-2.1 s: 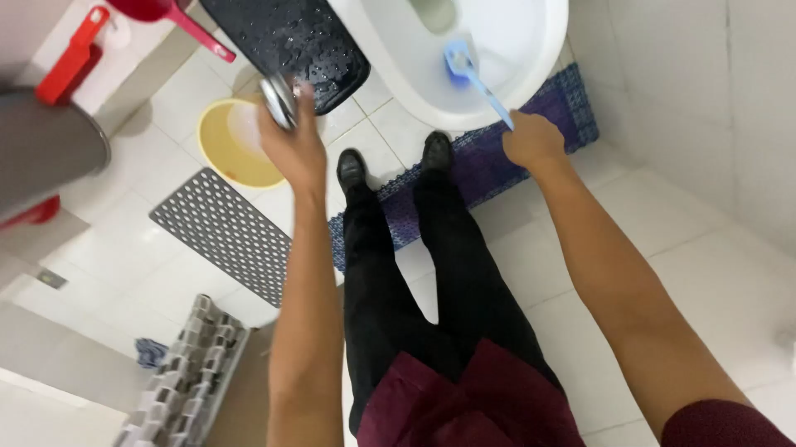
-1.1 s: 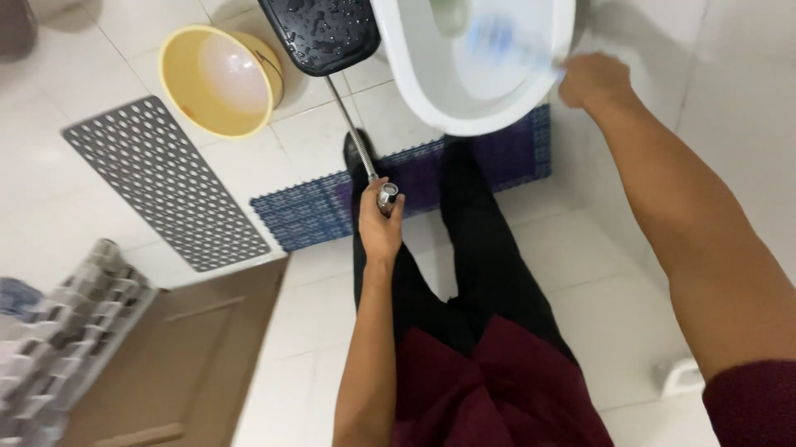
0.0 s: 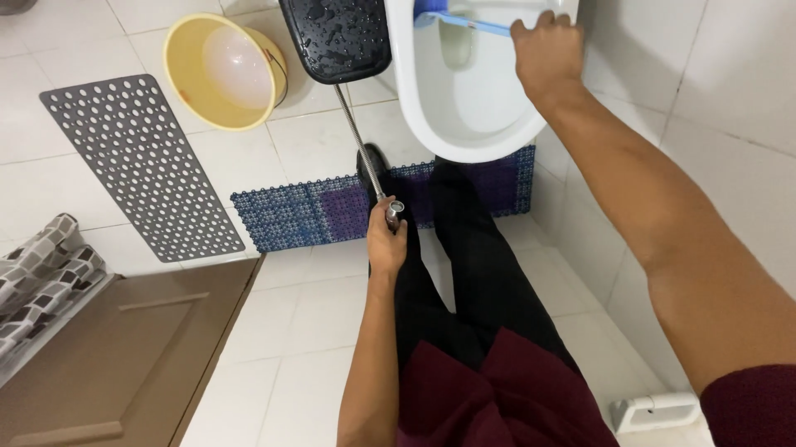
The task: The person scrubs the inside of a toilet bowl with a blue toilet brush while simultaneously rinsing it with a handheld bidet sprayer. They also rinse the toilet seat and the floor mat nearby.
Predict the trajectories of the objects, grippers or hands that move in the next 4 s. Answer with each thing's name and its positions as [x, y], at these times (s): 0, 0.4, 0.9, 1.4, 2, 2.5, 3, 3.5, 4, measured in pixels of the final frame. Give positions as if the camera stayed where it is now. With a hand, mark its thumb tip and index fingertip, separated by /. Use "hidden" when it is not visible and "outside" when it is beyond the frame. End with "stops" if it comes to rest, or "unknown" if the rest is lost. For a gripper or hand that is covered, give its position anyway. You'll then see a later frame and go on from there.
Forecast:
blue toilet brush: [473, 24] [494, 10] [525, 87] [428, 100] [436, 56] [504, 56] [579, 47] [427, 74] [421, 132]
chrome bidet sprayer: [393, 214] [385, 210] [379, 212] [354, 211] [338, 219] [348, 214] [374, 167] [345, 187] [321, 188]
left hand: [403, 221]/[392, 199] [395, 218]/[382, 195] [390, 217]/[377, 194] [364, 219]/[352, 196] [349, 223]/[336, 200] [362, 222]/[349, 199] [393, 174]/[374, 160] [366, 190]/[353, 180] [344, 195]/[333, 179]
right hand: [535, 47]/[528, 32] [552, 30]/[548, 19] [552, 134]/[571, 127] [462, 178]/[462, 144] [461, 128]/[464, 92] [502, 132]/[513, 105] [564, 99]/[581, 77] [455, 154]/[461, 129] [471, 184]/[469, 167]

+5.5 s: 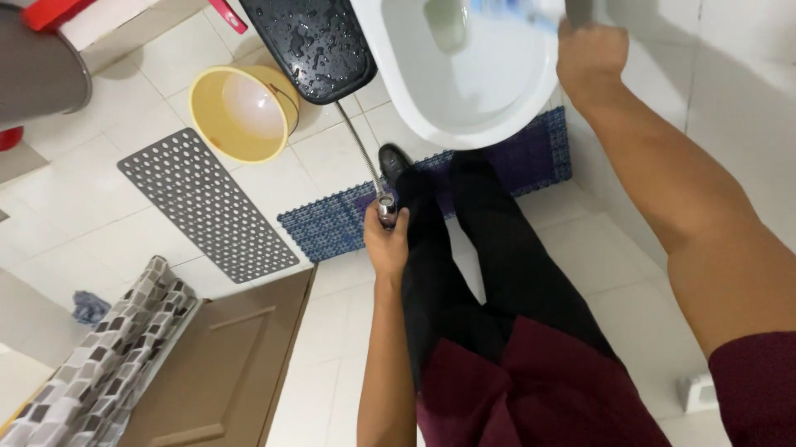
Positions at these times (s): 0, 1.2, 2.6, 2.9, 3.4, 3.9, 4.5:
blue toilet brush: [529, 11] [439, 44] [538, 112] [374, 142] [273, 132] [269, 143] [256, 155]
chrome bidet sprayer: [387, 209] [375, 216] [355, 223] [322, 227] [273, 260] [259, 259] [256, 253]
left hand: [405, 208]/[391, 201] [390, 212]/[376, 204] [369, 229]/[349, 214] [335, 230]/[315, 213] [282, 268]/[269, 243] [269, 264]/[257, 240] [270, 254]/[261, 237]
right hand: [570, 51]/[579, 35] [413, 77]/[412, 85] [562, 137]/[578, 142] [408, 197]/[426, 198] [300, 151]/[295, 137] [294, 157]/[295, 147] [287, 181]/[291, 178]

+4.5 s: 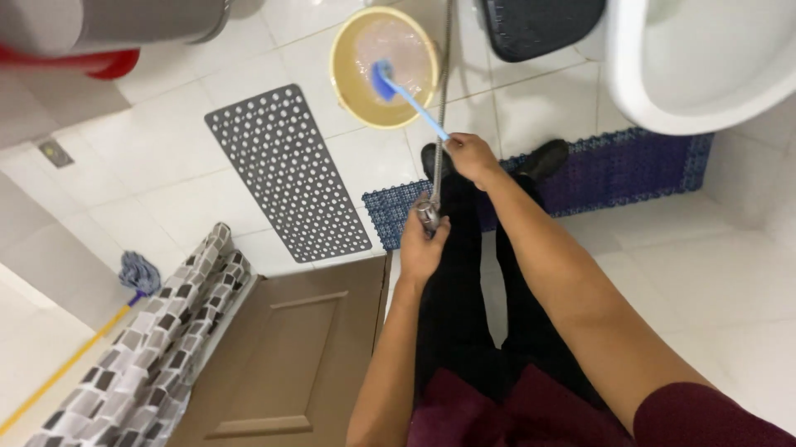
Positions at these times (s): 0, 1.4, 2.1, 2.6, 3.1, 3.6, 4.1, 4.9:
blue toilet brush: [417, 107] outside outside outside outside outside outside outside
chrome bidet sprayer: [428, 217] outside outside outside outside outside outside outside
left hand: [449, 220]/[434, 199] outside outside outside outside outside outside outside
right hand: [449, 140]/[447, 139] outside outside outside outside [541, 68]/[557, 51] outside outside

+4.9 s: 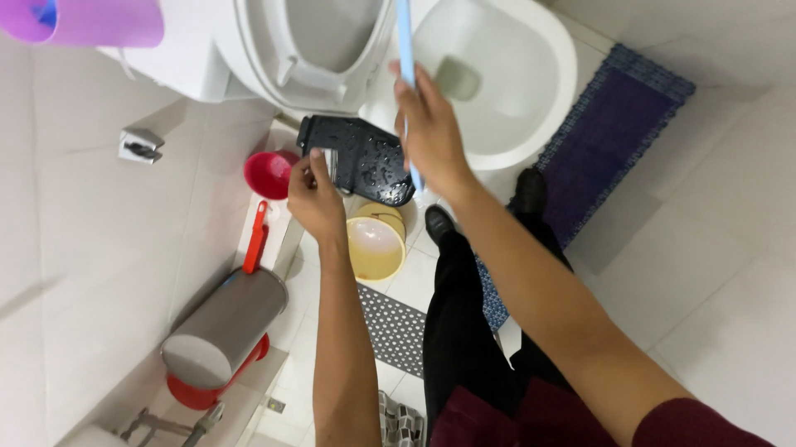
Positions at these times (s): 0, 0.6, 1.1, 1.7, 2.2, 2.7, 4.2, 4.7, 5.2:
blue toilet brush: [407, 60] [365, 79] [400, 65] [372, 174] [379, 172] [410, 112] [463, 88] [565, 38] outside
chrome bidet sprayer: [327, 166] [326, 182] [311, 192] [318, 201] [318, 215] [337, 193] [332, 156] [409, 195] [378, 195]
left hand: [315, 151]/[320, 161] [314, 169]/[322, 177] [295, 179]/[307, 187] [301, 190]/[312, 192] [302, 206]/[313, 207] [331, 180]/[316, 174] [359, 153]/[316, 145] [426, 182]/[403, 193] [390, 172]/[385, 196]
right hand: [408, 81]/[398, 66] [403, 179]/[400, 148] [400, 104]/[399, 98] [379, 232]/[375, 244] [385, 228]/[386, 237] [438, 154]/[415, 179] [464, 111]/[446, 127] [565, 51]/[550, 69] [594, 16]/[605, 35]

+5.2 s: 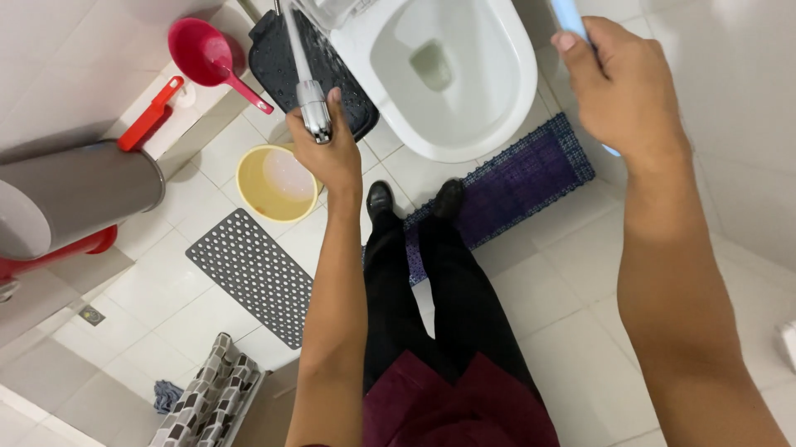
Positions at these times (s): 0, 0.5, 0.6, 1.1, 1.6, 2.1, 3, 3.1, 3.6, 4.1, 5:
blue toilet brush: [568, 17] [588, 3] [584, 8] [518, 6] outside [464, 12] [390, 80] [387, 92] [407, 104] [436, 135] [506, 89]
chrome bidet sprayer: [313, 110] [345, 30] [366, 16] [375, 8] [377, 38] [353, 52] [301, 54] [297, 39] [311, 48] outside [361, 14]
left hand: [335, 93]/[321, 116] [371, 18]/[334, 33] [394, 4]/[353, 13] [406, 5]/[369, 11] [396, 38]/[365, 44] [370, 62]/[341, 59] [316, 69]/[284, 60] [318, 56]/[285, 51] [324, 63]/[292, 44] [362, 10]/outside [384, 34]/[353, 21]
right hand: [564, 34]/[563, 60] [582, 14]/[570, 32] [578, 20]/[567, 41] [519, 42]/[513, 51] [541, 13]/[535, 29] [462, 45]/[444, 54] [388, 120]/[388, 140] [386, 131]/[390, 148] [418, 148]/[427, 158] [438, 195]/[448, 186] [498, 129]/[509, 117]

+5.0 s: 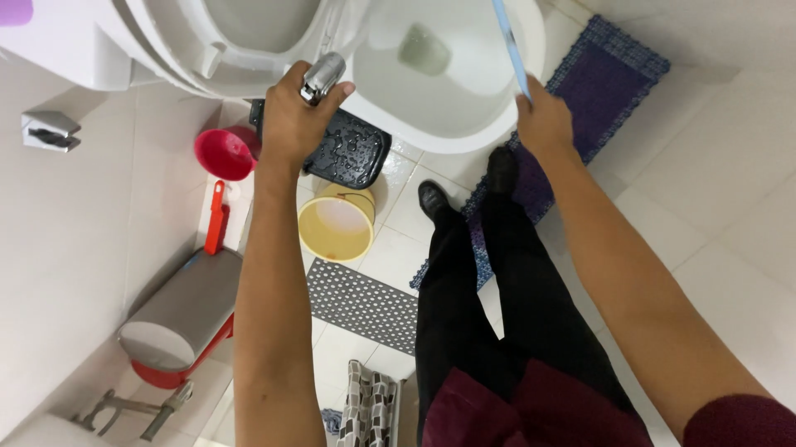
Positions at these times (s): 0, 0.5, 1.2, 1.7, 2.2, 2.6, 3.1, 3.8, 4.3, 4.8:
blue toilet brush: [511, 47] [530, 66] [578, 88] [581, 108] [497, 170] [474, 161] [432, 138] [463, 59] [428, 55] [385, 115]
chrome bidet sprayer: [322, 77] [329, 98] [469, 207] [501, 226] [460, 237] [426, 224] [411, 228] [408, 167] [386, 162] [369, 196]
left hand: [352, 84]/[319, 85] [362, 110]/[337, 103] [489, 202]/[465, 207] [522, 225]/[497, 231] [473, 231]/[456, 242] [440, 216]/[424, 225] [424, 218]/[411, 231] [429, 162]/[405, 170] [405, 156]/[385, 167] [389, 186]/[370, 195]
right hand: [520, 96]/[528, 75] [540, 116]/[546, 92] [596, 145]/[600, 121] [618, 159]/[615, 126] [535, 220]/[529, 189] [517, 203]/[510, 176] [463, 168]/[454, 143] [473, 89]/[474, 62] [439, 86]/[438, 64] [400, 151]/[406, 135]

